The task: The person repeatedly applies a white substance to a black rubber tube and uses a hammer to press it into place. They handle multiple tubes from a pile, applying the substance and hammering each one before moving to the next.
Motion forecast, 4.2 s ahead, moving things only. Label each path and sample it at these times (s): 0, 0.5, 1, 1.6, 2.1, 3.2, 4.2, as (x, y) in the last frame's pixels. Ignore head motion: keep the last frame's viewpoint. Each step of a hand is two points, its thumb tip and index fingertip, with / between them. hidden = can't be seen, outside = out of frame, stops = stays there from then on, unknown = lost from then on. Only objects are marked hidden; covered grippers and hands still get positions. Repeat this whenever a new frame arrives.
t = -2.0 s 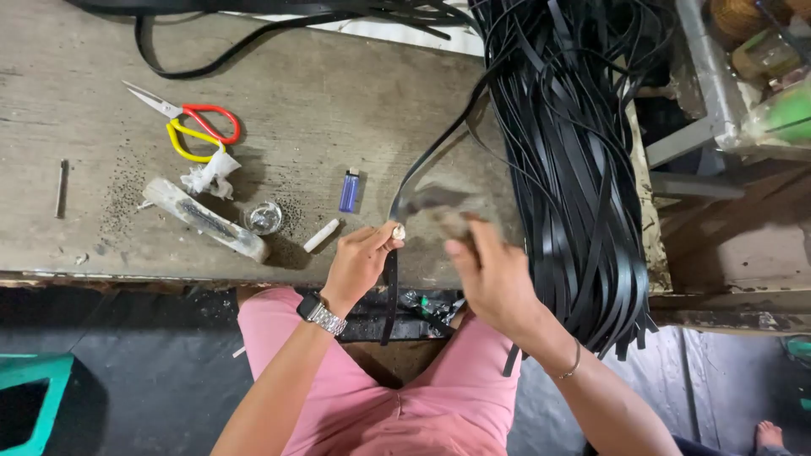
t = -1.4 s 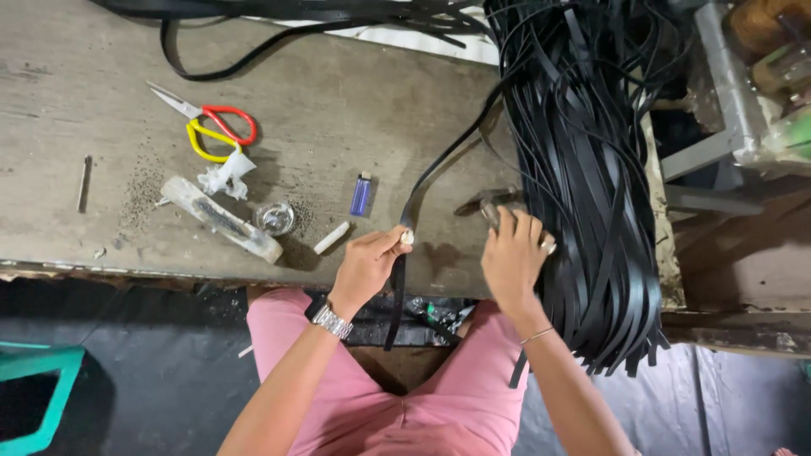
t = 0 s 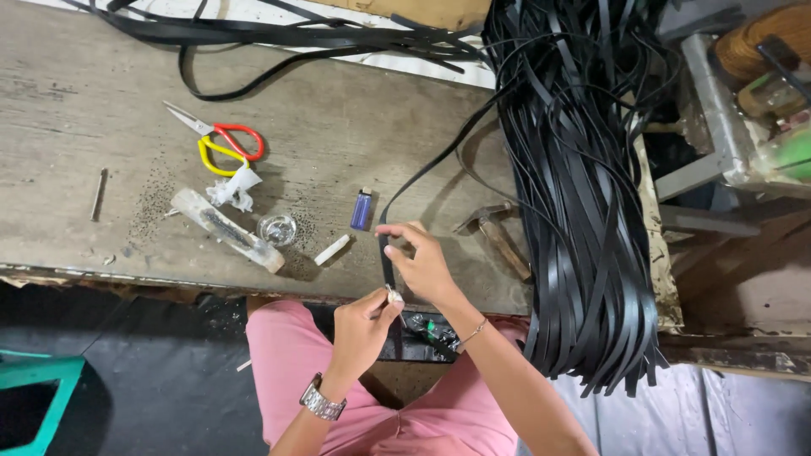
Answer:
hammer with wooden handle: (497, 238) (497, 238) (497, 238) (497, 238) (497, 238) (495, 251) (483, 224)
metal punch wrapped in white tape: (394, 298) (400, 308) (383, 237) (391, 238) (397, 245) (403, 254) (401, 251)
left hand: (398, 300)/(396, 308) (404, 309)/(402, 318) (383, 239)/(377, 230) (390, 242)/(388, 227) (402, 250)/(406, 237) (397, 255)/(404, 258) (400, 257)/(407, 248)
right hand: (384, 248)/(377, 230) (397, 293)/(399, 257) (394, 290)/(397, 244) (396, 286)/(400, 250) (397, 281)/(406, 235) (476, 271)/(502, 250) (477, 247)/(487, 220)

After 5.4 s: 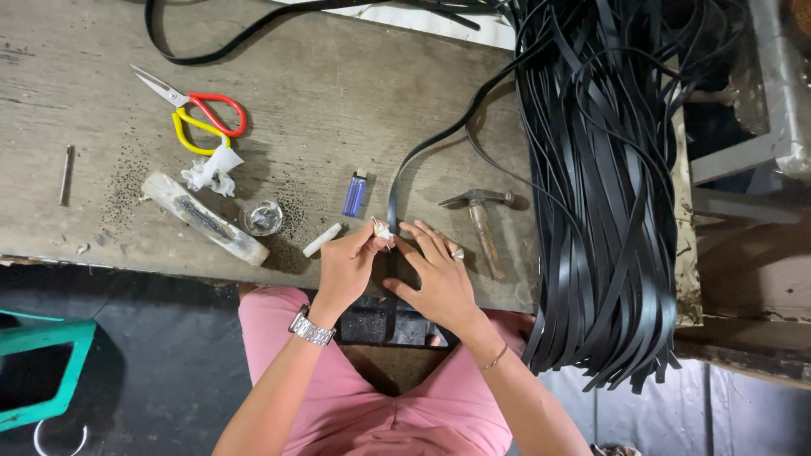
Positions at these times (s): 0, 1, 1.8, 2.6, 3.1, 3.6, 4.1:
hammer with wooden handle: (483, 228) (446, 246) (480, 224) (486, 233) stops
metal punch wrapped in white tape: (383, 232) (397, 246) (395, 246) (387, 328) (340, 312) (404, 351) (423, 319)
long black strap: (444, 133) (443, 138) (438, 138) (448, 136) (425, 149) (453, 142) (485, 155)
left hand: (382, 237)/(383, 235) (391, 250)/(399, 244) (390, 250)/(398, 243) (390, 331)/(393, 328) (339, 314)/(352, 302) (404, 362)/(407, 343) (425, 327)/(433, 313)
right hand: (382, 283)/(394, 240) (447, 274)/(455, 267) (481, 229)/(497, 216) (391, 278)/(403, 243) (382, 404)/(371, 392) (433, 267)/(413, 243) (473, 240)/(450, 236)

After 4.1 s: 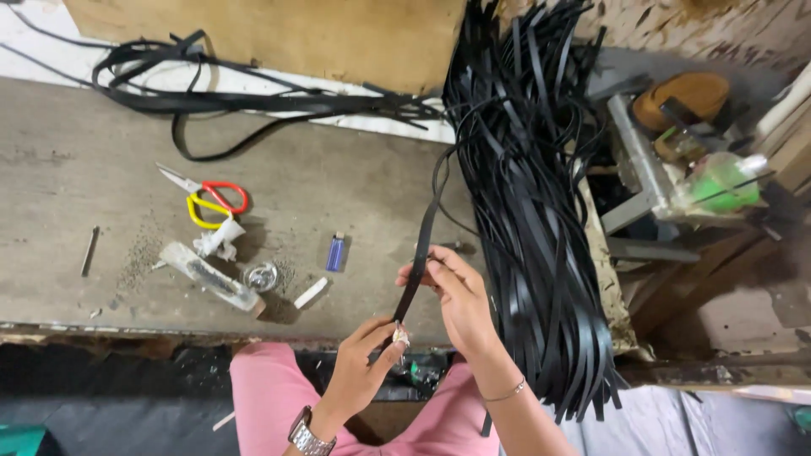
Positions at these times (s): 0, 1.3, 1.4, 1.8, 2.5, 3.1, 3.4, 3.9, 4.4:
hammer with wooden handle: (459, 251) (459, 251) (459, 251) (459, 251) (459, 251) (443, 266) (403, 285) (433, 271) (447, 268)
metal punch wrapped in white tape: (400, 337) (357, 273) (359, 273) (364, 275) (375, 285) stops
long black strap: (433, 205) (410, 199) stops
left hand: (402, 342)/(408, 333) (357, 273)/(354, 261) (356, 273)/(355, 265) (363, 277)/(364, 269) (374, 287)/(379, 278) (375, 290)/(383, 279) (371, 293)/(380, 292) (369, 294)/(381, 281) (378, 293)/(381, 283)
right hand: (431, 263)/(414, 261) (361, 327)/(372, 281) (364, 328)/(372, 283) (365, 327)/(373, 283) (365, 330)/(377, 286) (438, 281)/(450, 275) (402, 308)/(417, 296) (432, 292)/(443, 297) (379, 308)/(383, 284)

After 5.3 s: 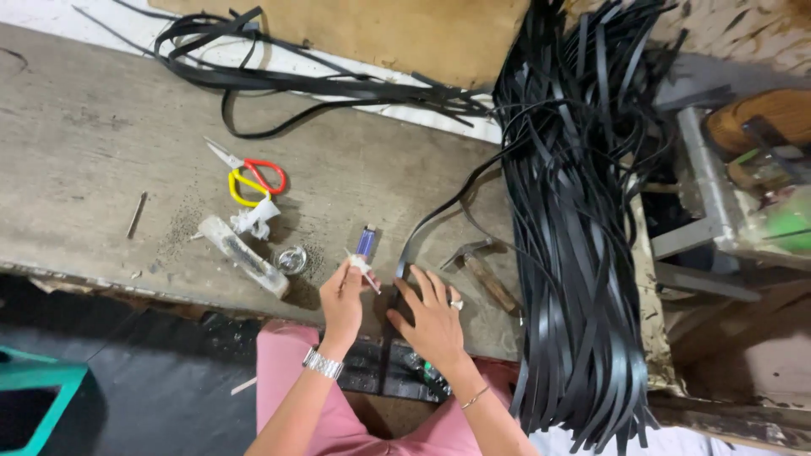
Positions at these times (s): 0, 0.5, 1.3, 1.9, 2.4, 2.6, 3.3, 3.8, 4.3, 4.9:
metal punch wrapped in white tape: (361, 267) (376, 271) (372, 290) stops
long black strap: (454, 199) (455, 200) (482, 215) (426, 210) (294, 39) (302, 40) hidden hidden hidden hidden
long black strap: hidden hidden hidden hidden hidden hidden hidden (588, 299) (588, 299) (569, 284)
left hand: (356, 267)/(363, 255) (382, 279)/(377, 275) (431, 266)/(449, 275) (293, 141)/(311, 146) outside (250, 86)/(238, 52) (515, 352)/(521, 346) (496, 372)/(501, 368) (492, 381)/(501, 373) (468, 386)/(479, 377)
right hand: (388, 312)/(397, 281) (398, 312)/(405, 296) (469, 325)/(463, 321) (604, 224)/(592, 238) (431, 55)/(440, 44) (404, 136)/(406, 117) (577, 368)/(590, 354) (580, 362)/(590, 353) (570, 356)/(591, 351) (542, 341)/(558, 328)

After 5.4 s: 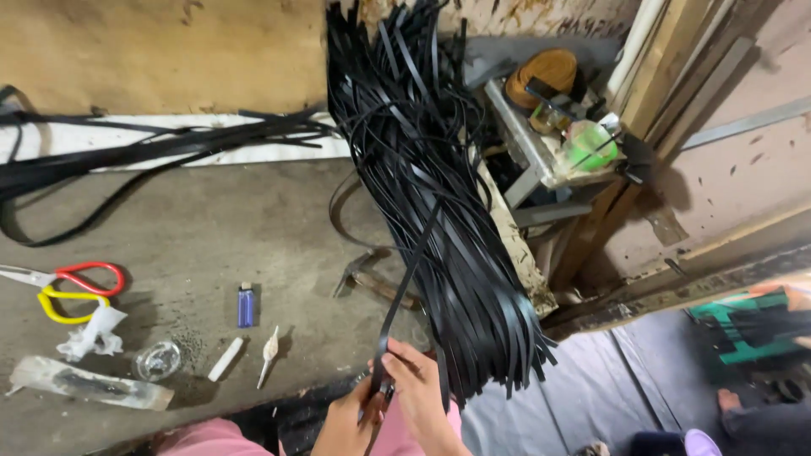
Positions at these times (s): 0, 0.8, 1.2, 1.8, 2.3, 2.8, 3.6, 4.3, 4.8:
long black strap: (421, 247) (391, 266) (342, 258) (286, 224) (266, 237) (294, 238) (355, 269) (295, 191) (270, 205)
left hand: (379, 394)/(387, 377) (326, 426)/(319, 409) (323, 432)/(333, 450) (320, 381)/(338, 389) (331, 392)/(347, 401) (367, 426)/(362, 437) (363, 407)/(353, 422) (327, 379)/(342, 384) (317, 338)/(327, 355)
right hand: (386, 355)/(382, 345) (364, 329)/(377, 339) (259, 422)/(265, 417) (306, 276)/(316, 249) (286, 317)/(280, 293) (269, 315)/(291, 326) (355, 278)/(338, 271) (284, 124)/(272, 130) (301, 310)/(291, 298)

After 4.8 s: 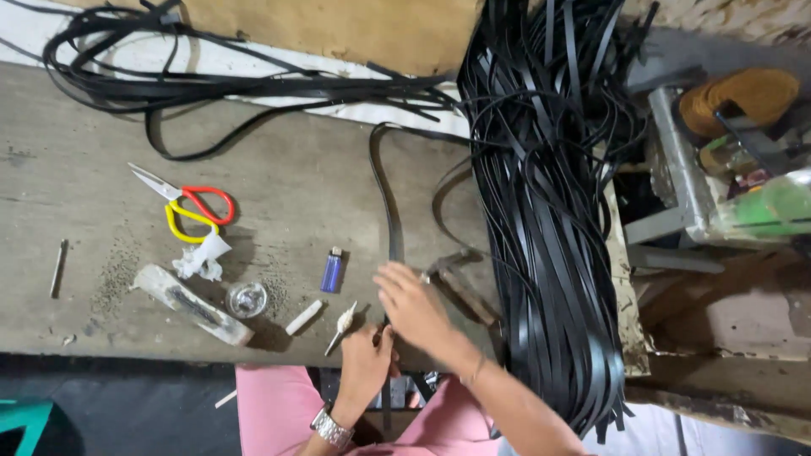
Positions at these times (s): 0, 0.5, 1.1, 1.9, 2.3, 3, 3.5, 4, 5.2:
metal punch wrapped in white tape: (343, 324) (343, 324) (343, 324) (343, 324) (343, 324) (343, 324) (356, 317) (359, 305) (369, 311)
long black strap: (383, 184) (390, 209) (385, 216) (342, 244) (342, 244) (365, 218) (375, 216) (380, 208) (372, 212)
left hand: (389, 328)/(393, 349) (390, 382)/(384, 383) (352, 380)/(353, 387) outside unknown
right hand: (379, 294)/(372, 277) (372, 319)/(375, 281) (377, 348)/(379, 303) outside outside (387, 338)/(380, 317) (377, 355)/(381, 311) (372, 361)/(379, 303) (371, 358)/(378, 303)

